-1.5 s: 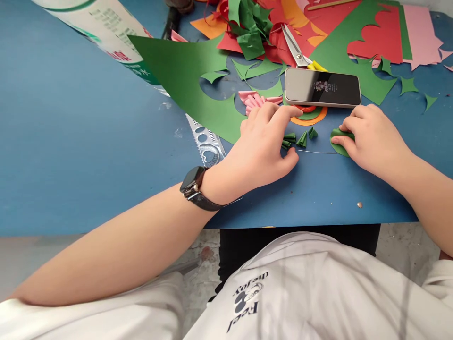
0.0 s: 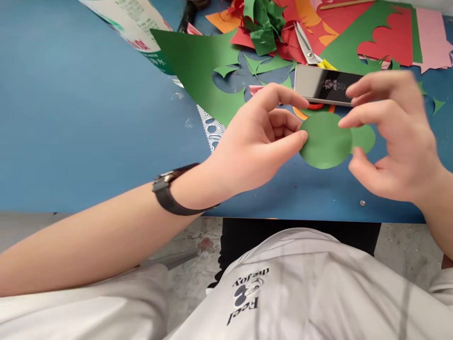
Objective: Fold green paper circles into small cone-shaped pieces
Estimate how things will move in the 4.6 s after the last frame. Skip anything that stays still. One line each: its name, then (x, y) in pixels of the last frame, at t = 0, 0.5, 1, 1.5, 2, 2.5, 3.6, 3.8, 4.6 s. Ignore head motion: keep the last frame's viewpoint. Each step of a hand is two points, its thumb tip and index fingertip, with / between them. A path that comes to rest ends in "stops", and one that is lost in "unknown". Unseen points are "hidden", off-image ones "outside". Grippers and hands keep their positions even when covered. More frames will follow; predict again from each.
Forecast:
green paper circle: (325, 140) (308, 167) (307, 163) stops
left hand: (307, 137)/(307, 115) (297, 171)/(302, 171) (295, 180)/(305, 181) (292, 188)/(300, 185) (293, 181)/(299, 180) (295, 179)/(298, 171) (292, 180)/(300, 179) (292, 178)/(299, 178) (291, 175)/(299, 177)
right hand: (347, 150)/(335, 139) (327, 175)/(322, 185) (327, 175)/(315, 186) (321, 177)/(316, 187) (320, 182)/(310, 179) (319, 182)/(311, 176) (322, 184)/(312, 180) (321, 184)/(312, 180) (324, 186)/(305, 178)

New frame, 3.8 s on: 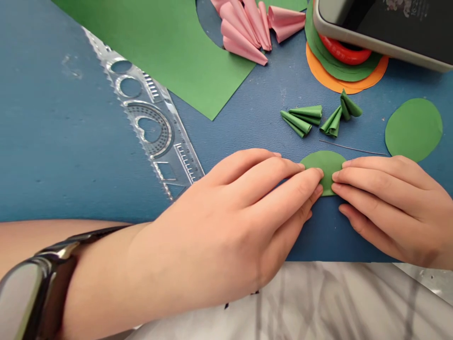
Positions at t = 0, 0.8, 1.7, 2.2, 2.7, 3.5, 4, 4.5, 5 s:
left hand: (306, 203)/(314, 194) (305, 199)/(313, 191) (315, 215)/(324, 196) (318, 225)/(302, 206) (321, 221)/(314, 202) (319, 219)/(303, 204) (315, 221)/(327, 196) (314, 219)/(304, 204) (316, 207)/(312, 184)
right hand: (347, 205)/(334, 198) (350, 207)/(324, 195) (350, 215)/(338, 209) (348, 213)/(342, 210) (345, 209)/(322, 199) (332, 226)/(327, 198) (346, 213)/(343, 211) (327, 226)/(329, 198) (336, 203)/(337, 187)

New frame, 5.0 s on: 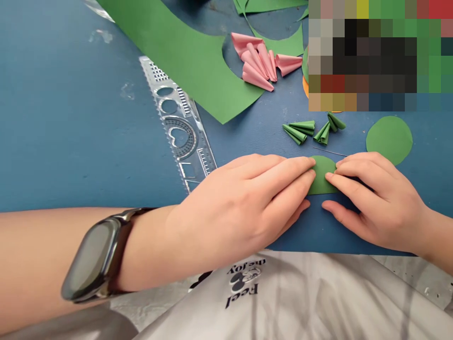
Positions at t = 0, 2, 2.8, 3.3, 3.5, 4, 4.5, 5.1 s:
green paper circle: (321, 176) (323, 189) (320, 188) (317, 187) stops
left hand: (310, 202)/(306, 183) (301, 206)/(286, 220) (300, 208)/(301, 203) (300, 206)/(294, 208) (298, 205)/(292, 210) (300, 205)/(295, 206) (298, 204)/(295, 206) (300, 204)/(297, 199)
right hand: (328, 202)/(328, 187) (332, 207)/(328, 213) (327, 203)/(319, 194) (327, 209)/(319, 191) (327, 209)/(318, 191) (327, 209)/(318, 189) stops

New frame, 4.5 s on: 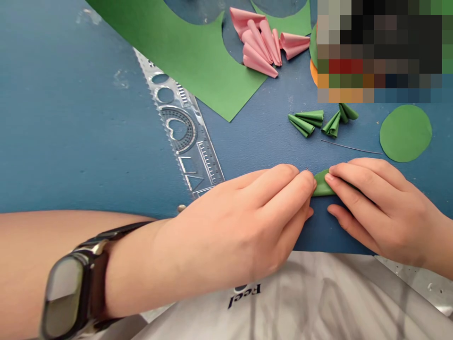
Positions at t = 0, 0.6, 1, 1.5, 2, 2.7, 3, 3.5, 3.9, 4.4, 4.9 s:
left hand: (306, 201)/(302, 202) (308, 201)/(305, 195) (309, 199)/(308, 190) (310, 210)/(310, 207) (313, 205)/(312, 197) (311, 212)/(316, 190) (314, 212)/(317, 192) (312, 216)/(317, 197) (316, 219)/(318, 191) (314, 216)/(316, 191) (314, 217)/(311, 195)

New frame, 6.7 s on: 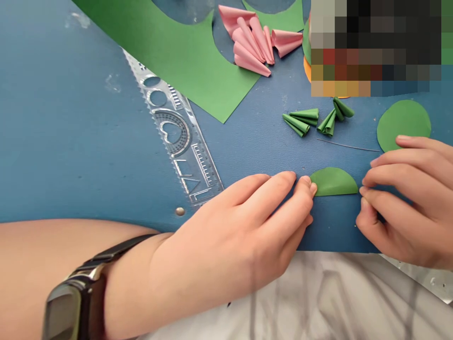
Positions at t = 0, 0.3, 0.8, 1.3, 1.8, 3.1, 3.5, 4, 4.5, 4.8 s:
green paper circle: (333, 182) (329, 181) (331, 181) (328, 181) (332, 181) (333, 195) (326, 173) (324, 170) (328, 163) (323, 163)
left hand: (308, 211)/(310, 194) (300, 211)/(326, 195) (303, 217)/(303, 204) (308, 217)/(291, 211) (322, 235)/(301, 206) (308, 202)/(329, 187) (313, 201)/(311, 191) (309, 200)/(315, 186) (309, 179)/(319, 179) (309, 173)/(323, 162)
right hand: (363, 199)/(363, 213) (342, 214)/(330, 206) (345, 204)/(359, 224) (340, 208)/(337, 204) (341, 206)/(339, 202) (356, 205)/(340, 212) (357, 178)/(348, 193) (338, 191)/(338, 194) (348, 171)/(338, 177) (344, 163)/(332, 164)

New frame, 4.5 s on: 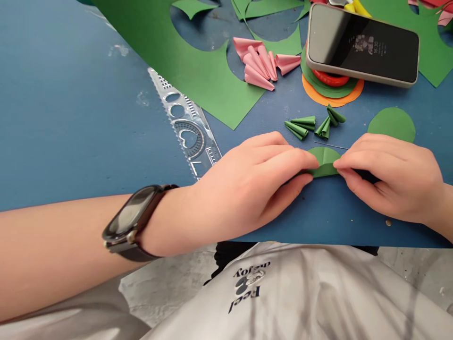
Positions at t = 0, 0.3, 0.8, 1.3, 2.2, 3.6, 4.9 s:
green paper circle: (323, 161) (320, 162) (317, 162) (323, 179) (339, 190) (334, 177) (320, 169)
left hand: (307, 176)/(316, 176) (307, 170)/(319, 161) (301, 168)/(308, 158) (303, 187)/(320, 172) (320, 194)/(339, 189) (330, 182)/(333, 156) (340, 178)/(328, 177)
right hand: (342, 169)/(333, 174) (338, 162)/(327, 164) (334, 175)/(326, 180) (336, 188)/(327, 184) (335, 196)/(326, 170) (323, 181)/(343, 161) (329, 175)/(345, 174)

